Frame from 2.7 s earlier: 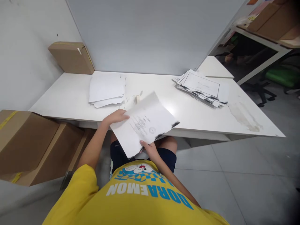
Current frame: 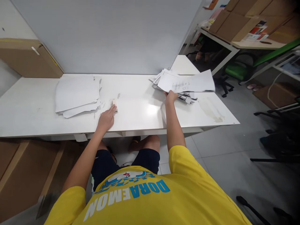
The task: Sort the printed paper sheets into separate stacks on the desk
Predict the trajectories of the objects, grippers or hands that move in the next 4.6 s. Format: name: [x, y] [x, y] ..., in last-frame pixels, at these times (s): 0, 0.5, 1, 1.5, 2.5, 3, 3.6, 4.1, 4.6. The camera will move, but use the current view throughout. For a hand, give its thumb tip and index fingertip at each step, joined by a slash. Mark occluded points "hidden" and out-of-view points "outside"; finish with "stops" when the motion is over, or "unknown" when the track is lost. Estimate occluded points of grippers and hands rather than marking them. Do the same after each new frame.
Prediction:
printed sheets with round seal: [187, 83] [176, 87] [176, 84] stops
white sheets with faint print: [77, 92] [77, 92] [77, 92] [77, 92] [72, 95] [75, 95] [76, 94] [75, 92] [63, 83]
left hand: [112, 116]/[116, 106] [112, 117]/[116, 107] [112, 116]/[116, 107] [111, 114]/[114, 105] [65, 103]/[68, 102] [83, 107]/[83, 102] [92, 102]/[89, 100] [90, 99]/[90, 101] [12, 119]/[24, 108]
right hand: [169, 90]/[173, 86] [168, 90]/[163, 93] [162, 86]/[161, 86] unknown

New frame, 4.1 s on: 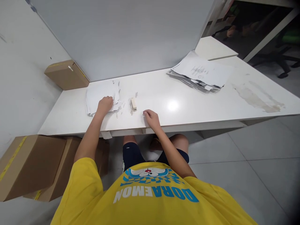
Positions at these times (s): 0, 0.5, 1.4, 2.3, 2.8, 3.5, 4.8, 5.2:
white sheets with faint print: [100, 96] [92, 89] [140, 115] [153, 103] [161, 88] [164, 107] [165, 113] [165, 112]
left hand: [112, 100]/[112, 102] [65, 120]/[70, 112] [114, 134]/[112, 129] [142, 103]/[139, 98] [145, 100]/[139, 84] [142, 102]/[144, 100] [136, 104]/[137, 100] [136, 103]/[137, 100]
right hand: [146, 113]/[142, 114] [129, 123]/[126, 122] [156, 108]/[162, 91] [176, 115]/[170, 107] [174, 102]/[174, 99] [164, 121]/[162, 117] [159, 127]/[158, 124] [159, 127]/[158, 124]

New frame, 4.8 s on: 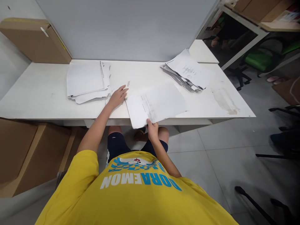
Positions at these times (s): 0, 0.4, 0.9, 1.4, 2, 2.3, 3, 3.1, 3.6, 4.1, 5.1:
white sheets with faint print: [156, 106] [156, 105] [155, 105] [160, 103] [191, 70] [188, 68] [188, 68] [186, 68] [189, 71] stops
left hand: [127, 93]/[129, 90] [127, 92]/[128, 90] [127, 93]/[129, 92] [127, 91]/[129, 90] [125, 89]/[128, 89] [124, 89]/[128, 89] [124, 90]/[127, 90] [124, 90]/[127, 90] [111, 87]/[110, 80] [91, 88]/[92, 90] [94, 93]/[96, 91]
right hand: [148, 119]/[146, 117] [147, 119]/[147, 117] [148, 119]/[146, 117] [150, 119]/[148, 119] [180, 79]/[181, 75] [181, 75]/[176, 75] [177, 69]/[173, 66] [175, 70]/[170, 68] [159, 83]/[157, 83] [160, 88]/[157, 87] [158, 89]/[156, 87]

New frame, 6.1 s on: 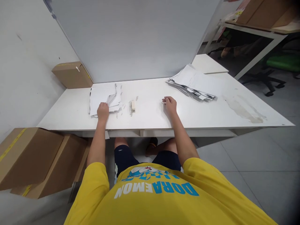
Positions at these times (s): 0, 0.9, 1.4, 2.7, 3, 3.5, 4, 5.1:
bordered sheets with black smudges: [103, 97] [110, 121] [105, 118] [112, 119] [112, 123] [113, 125] [121, 90] [159, 123]
left hand: [107, 105]/[109, 106] [95, 136]/[98, 139] [94, 140]/[96, 134] [101, 137]/[97, 139] [101, 136]/[100, 135] [106, 134]/[104, 130] [115, 107]/[111, 102] [128, 108]/[130, 106]
right hand: [166, 99]/[163, 99] [130, 110]/[125, 112] [122, 126]/[122, 122] [125, 125]/[123, 120] [125, 124]/[122, 120] [127, 123]/[125, 118] [146, 104]/[146, 99] [148, 135]/[149, 129]

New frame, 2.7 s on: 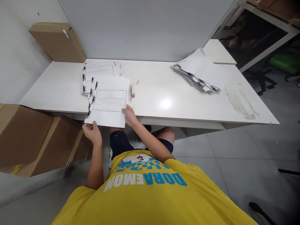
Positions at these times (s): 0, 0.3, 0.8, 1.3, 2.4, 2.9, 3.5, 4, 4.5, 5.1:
bordered sheets with black smudges: [108, 102] [107, 106] [109, 109] [125, 65] [159, 109] [161, 107] [161, 107] [162, 107] [182, 108] [213, 76]
left hand: [94, 121]/[89, 122] [94, 119]/[93, 119] [100, 118]/[98, 113] [113, 87]/[107, 81] [126, 91]/[129, 89] [129, 95]/[134, 89] stops
right hand: [122, 110]/[120, 104] [122, 109]/[119, 104] [124, 108]/[122, 102] [148, 87]/[149, 82] [145, 122]/[146, 116] [145, 117]/[146, 113] [146, 118]/[147, 112] [146, 118]/[149, 112] [163, 118]/[164, 113] [199, 79]/[201, 77]

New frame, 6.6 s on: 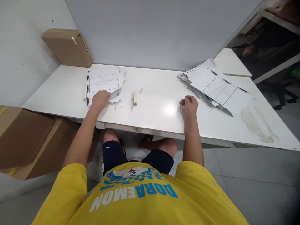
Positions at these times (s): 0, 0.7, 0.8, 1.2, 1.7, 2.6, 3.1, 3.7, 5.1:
bordered sheets with black smudges: [104, 83] [104, 80] [104, 80] [110, 83] [108, 89] [127, 120] [150, 95] [164, 99] [163, 119]
left hand: [109, 96]/[111, 95] [111, 98]/[112, 92] [111, 95]/[112, 91] [124, 96]/[122, 86] [111, 102]/[115, 89] [103, 117]/[100, 109] [131, 109]/[130, 98] [144, 109]/[141, 101] [132, 107]/[136, 98]
right hand: [186, 99]/[185, 97] [176, 99]/[173, 98] [177, 99]/[174, 98] [177, 98]/[174, 98] [165, 104]/[161, 106] [142, 127]/[143, 122] [170, 115]/[176, 104] [174, 115]/[176, 110] [155, 134]/[156, 127]

